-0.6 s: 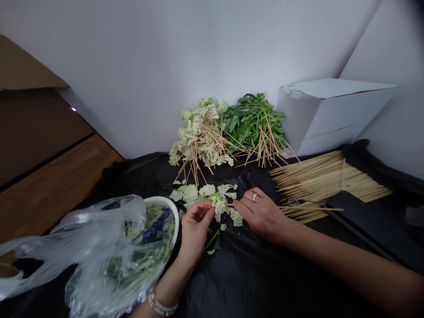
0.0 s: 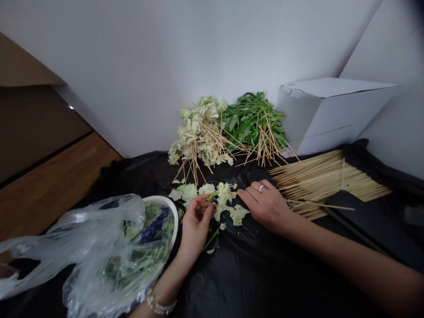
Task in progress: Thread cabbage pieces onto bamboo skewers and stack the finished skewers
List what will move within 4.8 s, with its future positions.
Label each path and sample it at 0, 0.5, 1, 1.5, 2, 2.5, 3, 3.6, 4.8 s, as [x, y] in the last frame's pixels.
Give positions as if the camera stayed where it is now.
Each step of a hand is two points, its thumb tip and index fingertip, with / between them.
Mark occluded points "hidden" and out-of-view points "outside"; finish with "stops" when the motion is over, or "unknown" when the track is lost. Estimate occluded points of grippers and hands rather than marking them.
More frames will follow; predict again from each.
ragged cabbage piece: [223, 195] [224, 194] [224, 195] [223, 199] [223, 203] [229, 189] [228, 190] [228, 191] hidden
small cabbage piece: hidden hidden [214, 202] [213, 201] [216, 202] [222, 187] [221, 189] [221, 190] hidden
white cabbage piece: hidden hidden hidden hidden hidden hidden [207, 210] [218, 208] [211, 199]
left hand: [214, 207]/[212, 199] [219, 215]/[220, 217] [213, 204]/[209, 204] [212, 204]/[208, 203] [214, 206]/[209, 204] [205, 207]/[209, 201] [205, 214]/[211, 205] [218, 208]/[213, 202] [212, 205]/[207, 200]
right hand: [243, 198]/[240, 198] [244, 197]/[239, 195] [244, 200]/[235, 195] [242, 203]/[234, 199] [239, 205]/[233, 201] [246, 194]/[240, 188] [244, 196]/[238, 191] [245, 196]/[238, 191] [246, 202]/[234, 197]

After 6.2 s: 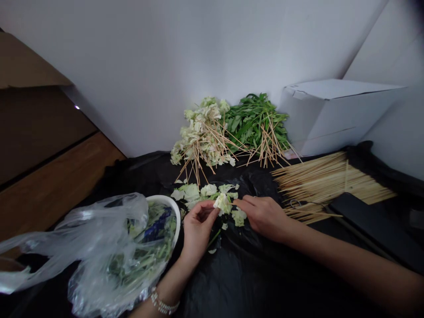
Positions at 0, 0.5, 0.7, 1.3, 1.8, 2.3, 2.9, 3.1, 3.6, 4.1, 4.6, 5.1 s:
bamboo skewer with cabbage: [261, 208] [252, 197] [247, 184] [291, 125] [307, 118] [259, 115] [219, 119] [220, 120] hidden hidden hidden hidden
bamboo skewer: hidden hidden hidden hidden hidden hidden hidden hidden hidden [299, 210] [297, 197] [272, 197]
white cabbage piece: [221, 202] [210, 194] [209, 193] [269, 102] [292, 93] [248, 89] hidden hidden hidden hidden hidden hidden
left hand: [221, 210]/[217, 205] [209, 202]/[204, 200] [209, 203]/[200, 199] [251, 256]/[252, 253] [250, 257]/[252, 253] [249, 256]/[252, 251] [248, 256]/[252, 251] [248, 256]/[251, 251] [247, 251]/[250, 250] [243, 242]/[241, 245] [235, 229]/[248, 218] [235, 225]/[239, 213]
right hand: [245, 209]/[234, 204] [248, 197]/[239, 191] [255, 183]/[251, 183] [299, 137]/[292, 143] [309, 133]/[303, 134] [262, 129]/[258, 130] [223, 126]/[223, 119] [224, 128]/[224, 125] [257, 156]/[253, 160] [285, 207]/[288, 215] [277, 197]/[257, 193] [256, 196]/[247, 192]

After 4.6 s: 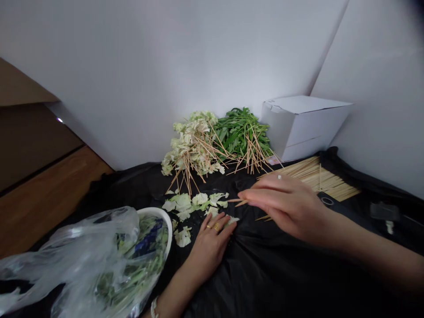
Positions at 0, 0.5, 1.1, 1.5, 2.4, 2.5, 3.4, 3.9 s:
bamboo skewer: [272, 200] [259, 202] [258, 207] [263, 208] [264, 213] [264, 213] [267, 218] [265, 214]
broad pale green cabbage piece: [233, 221] [228, 224] [220, 225] [215, 214] [214, 212] [214, 212] [223, 215] [210, 210]
left hand: [226, 235]/[238, 223] [226, 231]/[229, 219] [220, 227]/[219, 224] [215, 218]/[213, 215] [215, 218]/[210, 216] [216, 218]/[211, 216] [223, 225]/[221, 220] [208, 216]/[205, 208]
right hand: [256, 201]/[240, 198] [245, 202]/[236, 199] [243, 209]/[230, 204] [246, 212]/[229, 202] [243, 218]/[230, 209] [243, 218]/[230, 209] [240, 221]/[229, 212] [244, 214]/[232, 207]

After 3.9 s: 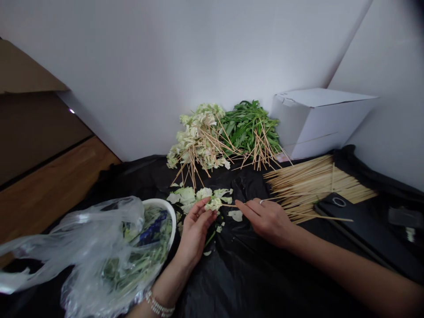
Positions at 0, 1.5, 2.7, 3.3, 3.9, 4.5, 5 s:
broad pale green cabbage piece: [214, 204] [214, 206] [215, 206] [221, 209] [236, 201] [234, 205] [232, 210]
left hand: [212, 210]/[209, 202] [218, 212]/[212, 209] [218, 212]/[211, 210] [225, 219]/[220, 215] [213, 214]/[215, 204] [211, 206]/[208, 198] [215, 209]/[213, 205]

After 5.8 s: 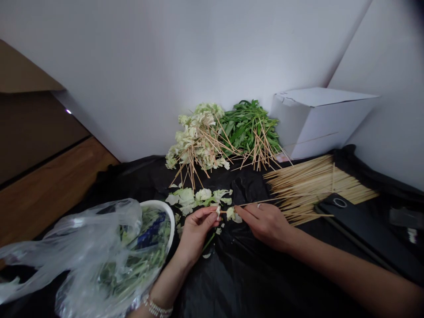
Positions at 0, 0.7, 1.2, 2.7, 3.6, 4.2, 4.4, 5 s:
bamboo skewer: [266, 213] [271, 208] [269, 210] [268, 213] [269, 217] [269, 217] [269, 218] [275, 209]
broad pale green cabbage piece: [231, 213] [234, 205] [233, 206] [231, 210] [233, 211] [232, 212] [232, 212] [238, 198]
pale cabbage piece: [219, 211] [222, 202] [221, 203] [219, 207] [220, 208] [220, 208] [221, 209] [229, 197]
small pale cabbage piece: hidden [214, 209] [213, 207] [212, 204] [214, 206] [216, 207] [218, 208] [225, 196]
left hand: [217, 213]/[217, 208] [210, 214]/[215, 203] [211, 213]/[213, 208] [211, 210]/[212, 205] [214, 214]/[215, 210] [216, 215]/[217, 211] [217, 216]/[219, 211] [209, 210]/[211, 204]
right hand: [248, 214]/[236, 207] [251, 209]/[240, 202] [249, 210]/[239, 202] [250, 213]/[237, 206] [254, 217]/[238, 210] [252, 217]/[237, 210] [252, 218]/[238, 212] [257, 207]/[244, 200]

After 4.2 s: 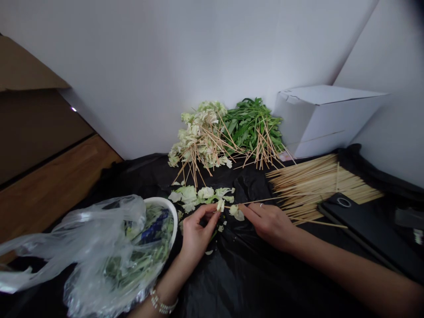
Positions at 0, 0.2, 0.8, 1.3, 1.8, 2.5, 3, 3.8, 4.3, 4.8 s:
bamboo skewer: [272, 216] [272, 217] [277, 208] [278, 205] [274, 207] stops
broad pale green cabbage piece: [234, 210] [235, 210] [241, 197] [242, 195] [240, 198] [239, 199] [239, 200] [239, 201] [239, 201] [239, 198]
pale cabbage piece: [222, 206] [223, 207] [231, 195] [233, 193] [230, 196] [230, 196] [230, 199] [230, 199] [230, 199] [230, 195]
small pale cabbage piece: [219, 205] [220, 206] [227, 194] [229, 192] [227, 195] [227, 195] [227, 198] [227, 198] [227, 198] [227, 194]
rounded light green cabbage piece: [206, 192] [206, 192] [206, 192] [206, 192] [207, 193] [216, 220] [217, 219] [211, 217] [210, 217] [217, 207]
left hand: [219, 213]/[219, 209] [220, 214]/[221, 209] [212, 208]/[213, 201] [229, 226]/[235, 211] [215, 210]/[213, 201] [208, 208]/[210, 208] [214, 217]/[215, 218] [205, 216]/[209, 214] [205, 216]/[209, 205] [216, 210]/[215, 206]
right hand: [254, 216]/[239, 208] [254, 217]/[240, 211] [259, 205]/[246, 198] [260, 203]/[247, 196] [259, 204]/[245, 198] [257, 205]/[245, 198] [255, 205]/[244, 199] [255, 205]/[244, 199] [254, 206]/[244, 200] [255, 204]/[245, 195]

